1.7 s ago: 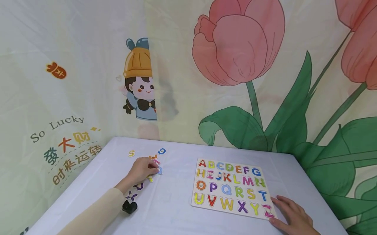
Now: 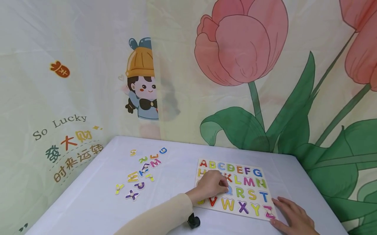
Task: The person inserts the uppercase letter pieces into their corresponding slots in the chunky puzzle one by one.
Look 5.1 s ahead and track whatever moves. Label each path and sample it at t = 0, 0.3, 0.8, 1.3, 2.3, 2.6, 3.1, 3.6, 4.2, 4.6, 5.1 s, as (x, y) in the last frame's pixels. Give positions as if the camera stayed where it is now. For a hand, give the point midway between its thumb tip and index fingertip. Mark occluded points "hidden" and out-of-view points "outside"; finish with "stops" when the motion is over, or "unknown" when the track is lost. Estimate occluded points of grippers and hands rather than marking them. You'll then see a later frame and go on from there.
yellow letter L piece: (150, 178) (150, 178) (151, 178) (152, 178) (164, 177) (165, 176) (164, 177) (174, 176) (224, 183) (234, 181) (237, 180)
left hand: (227, 191) (227, 187) (181, 174) (150, 177) (163, 176) (162, 177) (163, 176) (174, 174) (223, 180) (233, 179) (235, 179)

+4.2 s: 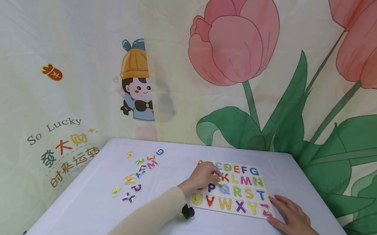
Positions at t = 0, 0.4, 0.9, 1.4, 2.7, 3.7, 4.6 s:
yellow letter L piece: (220, 182) (231, 180) (233, 180) stops
pink letter M piece: (152, 164) (152, 164) (152, 164) (152, 164) (152, 164) (153, 163) (179, 160)
left hand: (220, 179) (229, 179) (231, 178) (233, 179) (213, 168) (149, 166) (177, 161)

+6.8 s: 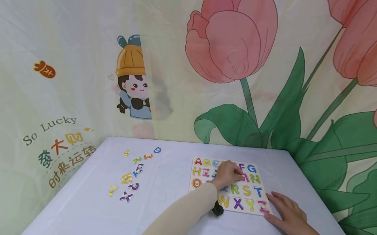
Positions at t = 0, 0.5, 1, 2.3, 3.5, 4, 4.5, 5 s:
blue letter G piece: (157, 150) (157, 150) (157, 150) (159, 150) (169, 158) (170, 158) (169, 158) (178, 156)
left hand: (243, 177) (243, 177) (237, 172) (157, 151) (166, 158) (166, 158) (166, 159) (176, 155)

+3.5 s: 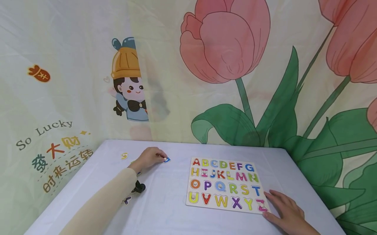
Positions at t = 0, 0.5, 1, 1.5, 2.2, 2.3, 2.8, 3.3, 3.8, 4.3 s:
blue letter G piece: (167, 159) (167, 159) (167, 159) (175, 157) (217, 159) (223, 160) (239, 164) (243, 165) (248, 167) (250, 167)
left hand: (164, 159) (163, 160) (164, 160) (174, 156) (215, 159) (222, 160) (238, 164) (242, 164) (247, 166) (248, 166)

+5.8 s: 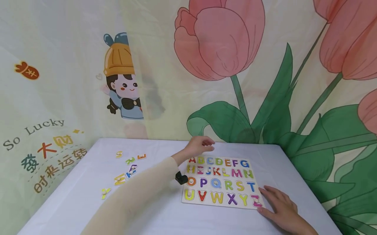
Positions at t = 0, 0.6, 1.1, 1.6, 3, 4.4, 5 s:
orange letter E piece: (141, 157) (141, 157) (142, 157) (144, 156) (151, 160) (218, 161) (227, 162)
left hand: (213, 147) (149, 146) (137, 157) (139, 158) (148, 161) (219, 161) (226, 162)

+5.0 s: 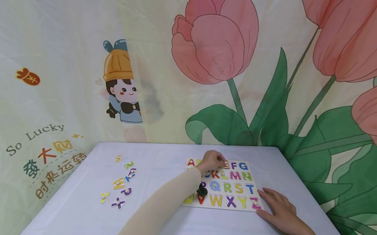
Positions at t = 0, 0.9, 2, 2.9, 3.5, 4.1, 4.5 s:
left hand: (225, 164) (225, 165) (223, 160) (160, 167) (116, 183) stops

